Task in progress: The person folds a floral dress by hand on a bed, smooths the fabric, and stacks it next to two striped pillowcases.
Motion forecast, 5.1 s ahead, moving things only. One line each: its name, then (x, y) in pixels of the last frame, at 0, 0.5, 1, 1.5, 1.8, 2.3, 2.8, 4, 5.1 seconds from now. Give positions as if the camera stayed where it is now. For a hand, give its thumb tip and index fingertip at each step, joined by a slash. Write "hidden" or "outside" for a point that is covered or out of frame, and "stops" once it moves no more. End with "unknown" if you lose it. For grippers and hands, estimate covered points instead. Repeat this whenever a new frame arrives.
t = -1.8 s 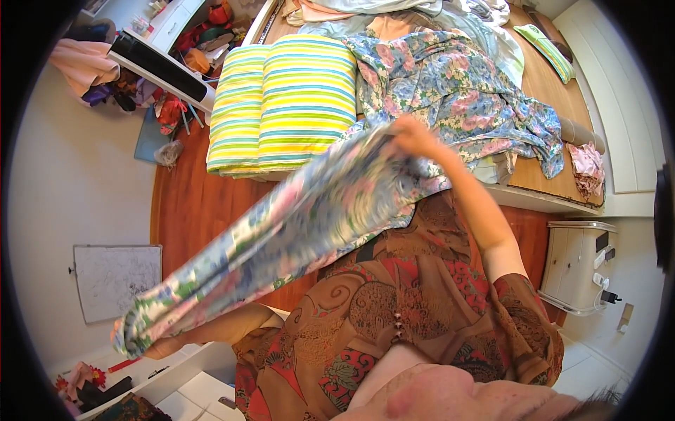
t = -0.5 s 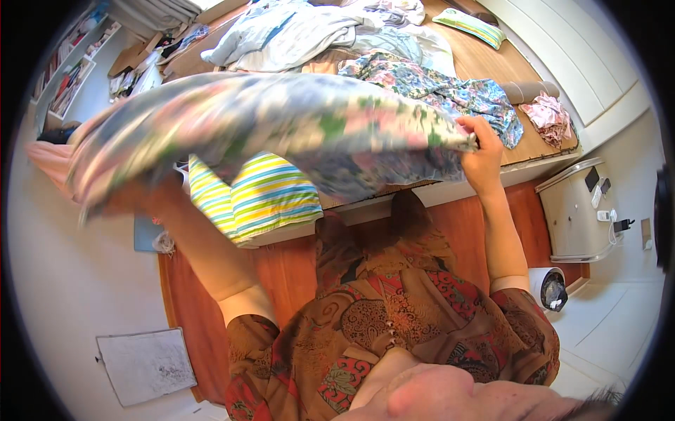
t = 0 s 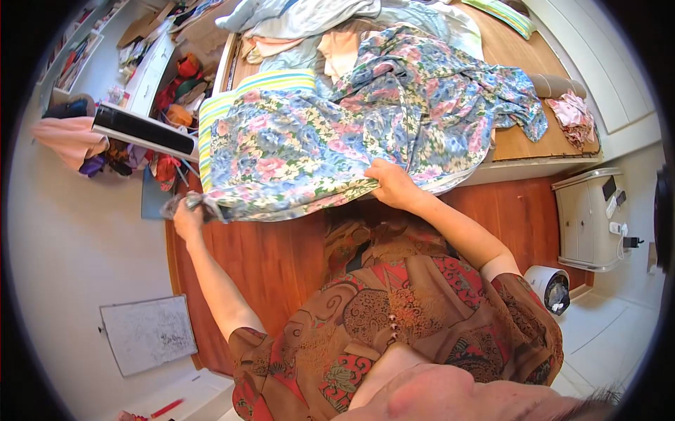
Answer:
blue and pink floral dress: (369, 132) (367, 136) (376, 141) (382, 151) (379, 156) (377, 153) (383, 160) (405, 151) (400, 149)
left hand: (197, 201)/(190, 198) (338, 203)/(317, 167) (351, 232)/(350, 226) (347, 227)/(346, 221) (345, 232)/(343, 227) (350, 250)/(346, 243) (348, 240)/(348, 231) (344, 216)/(349, 202) (341, 195)/(338, 186)
right hand: (374, 186)/(369, 178) (366, 195)/(371, 186) (399, 222)/(390, 204) (447, 242)/(447, 232) (438, 179)/(438, 174) (425, 143)/(425, 140) (495, 92)/(495, 91) (456, 169)/(451, 158) (448, 184)/(448, 183)

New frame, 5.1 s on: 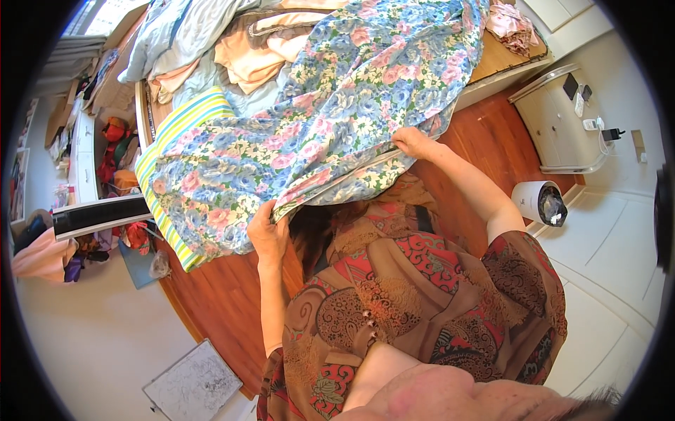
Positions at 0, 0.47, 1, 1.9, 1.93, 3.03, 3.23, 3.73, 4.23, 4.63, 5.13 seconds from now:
blue and pink floral dress: (327, 132) (328, 127) (322, 128) (310, 137) (304, 139) (303, 158) (296, 160) (271, 135) (225, 159) (280, 136) (287, 128)
left hand: (284, 208)/(276, 201) (280, 209)/(275, 201) (281, 207)/(276, 201) (266, 223)/(250, 221) (263, 227)/(243, 227) (232, 277)/(224, 270) (214, 283)/(214, 278) (141, 213)/(141, 207) (95, 284)/(91, 268) (223, 235)/(230, 237) (305, 173)/(336, 170)
right hand: (395, 144)/(395, 142) (408, 150)/(399, 145) (403, 154)/(397, 146) (493, 91)/(482, 75) (506, 93)/(496, 75) (459, 187)/(455, 171) (459, 176)/(456, 173) (458, 57)/(446, 55) (414, 154)/(395, 145) (364, 182)/(356, 177) (351, 182)/(346, 175)

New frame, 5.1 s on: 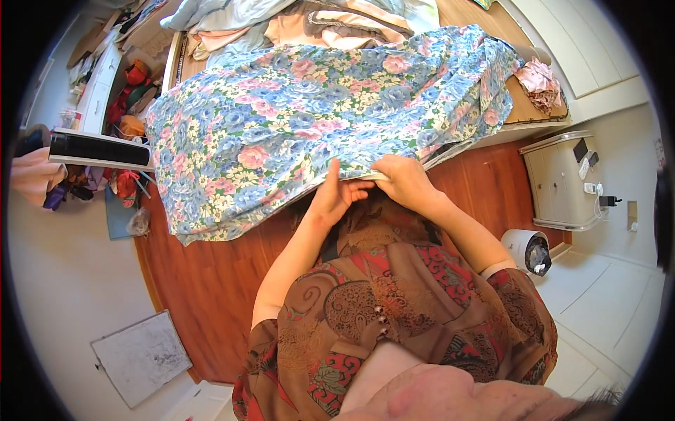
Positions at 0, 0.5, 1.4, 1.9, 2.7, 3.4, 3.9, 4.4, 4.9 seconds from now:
blue and pink floral dress: (332, 111) (347, 115) (363, 108) (385, 104) (371, 105) (366, 110) (332, 120) (324, 133) (321, 128)
left hand: (334, 159)/(363, 165) (311, 167)/(328, 155) (263, 184)/(283, 167) (251, 187)/(266, 170) (248, 184)/(267, 165) (218, 212)/(230, 200) (302, 212)/(297, 219) (354, 188)/(353, 179) (344, 185)/(348, 171)
right hand: (379, 178)/(375, 170) (418, 161)/(415, 153) (452, 143)/(451, 125) (498, 132)/(494, 129) (448, 138)/(446, 137) (520, 120)/(511, 110) (359, 177)/(364, 177) (362, 192)/(364, 203) (426, 129)/(417, 129)

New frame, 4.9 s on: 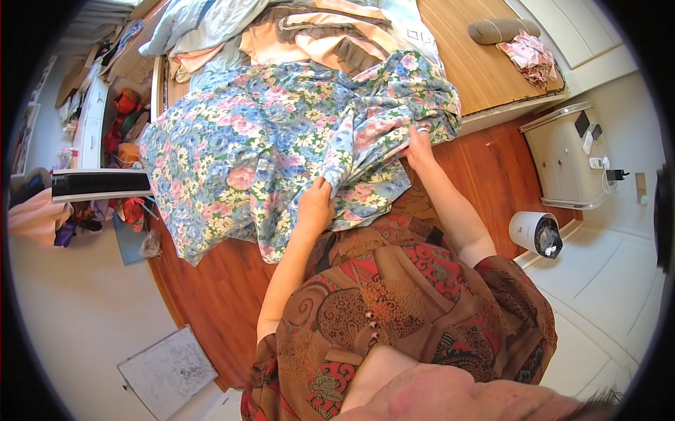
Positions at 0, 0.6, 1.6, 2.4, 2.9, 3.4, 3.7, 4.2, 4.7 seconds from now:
blue and pink floral dress: (301, 142) (294, 149) (298, 145) (286, 144) (292, 145) (299, 140) (313, 152) (301, 152) (301, 154)
left hand: (330, 197)/(332, 182) (324, 179)/(337, 195) (390, 210)/(377, 171) (321, 157)/(321, 158) (340, 180)/(337, 190) (305, 182)/(312, 171) (159, 242)/(158, 234) (121, 265)/(118, 263) (130, 273)/(124, 268)
right hand: (410, 124)/(402, 125) (418, 150)/(400, 144) (384, 162)/(368, 157) (354, 167)/(356, 174) (345, 194)/(350, 194) (359, 174)/(358, 153) (376, 183)/(372, 173) (434, 168)/(432, 151) (480, 128)/(477, 126)

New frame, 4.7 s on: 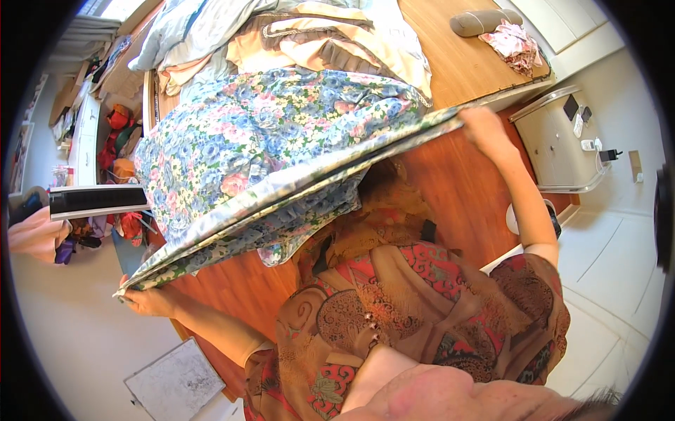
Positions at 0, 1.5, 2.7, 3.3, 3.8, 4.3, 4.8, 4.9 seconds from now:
blue and pink floral dress: (290, 153) (274, 146) (273, 145) (278, 147) (264, 155) (275, 155) (261, 144) (256, 141)
left hand: (130, 277)/(123, 274) (339, 156)/(345, 154) (290, 170)/(287, 166) (316, 165)/(323, 176) (340, 190)/(330, 170) (305, 224)/(298, 205) (244, 205)/(240, 196) (185, 207)/(176, 203)
right hand: (468, 119)/(465, 117) (360, 150)/(352, 119) (536, 52)/(525, 52) (401, 68)/(407, 54) (356, 156)/(352, 146) (464, 53)/(458, 48) (481, 69)/(475, 65) (488, 63)/(484, 58)

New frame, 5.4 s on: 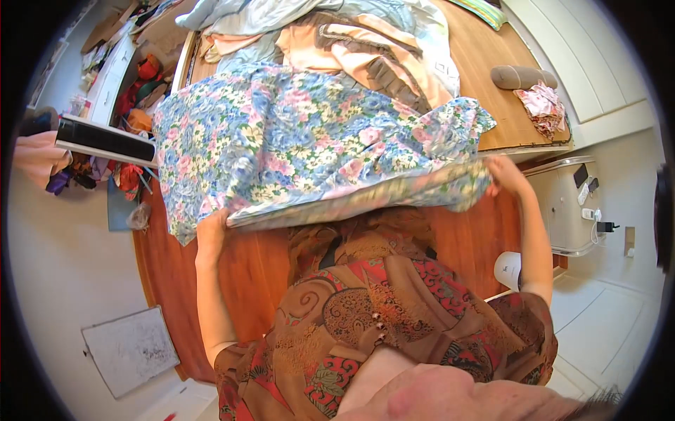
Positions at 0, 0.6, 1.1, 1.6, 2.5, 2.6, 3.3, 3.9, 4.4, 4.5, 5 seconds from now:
blue and pink floral dress: (316, 142) (368, 100) (359, 137) (324, 139) (261, 158) (261, 158) (271, 154) (250, 166) (243, 171) (237, 169) (284, 176)
left hand: (234, 222)/(229, 213) (246, 163)/(245, 145) (311, 205)/(314, 201) (309, 204)/(312, 192) (154, 240)/(151, 241) (153, 244)/(152, 245) (239, 230)/(258, 224) (196, 243)/(197, 226) (152, 247)/(153, 233) (122, 237)/(126, 225) (124, 289)/(128, 276)

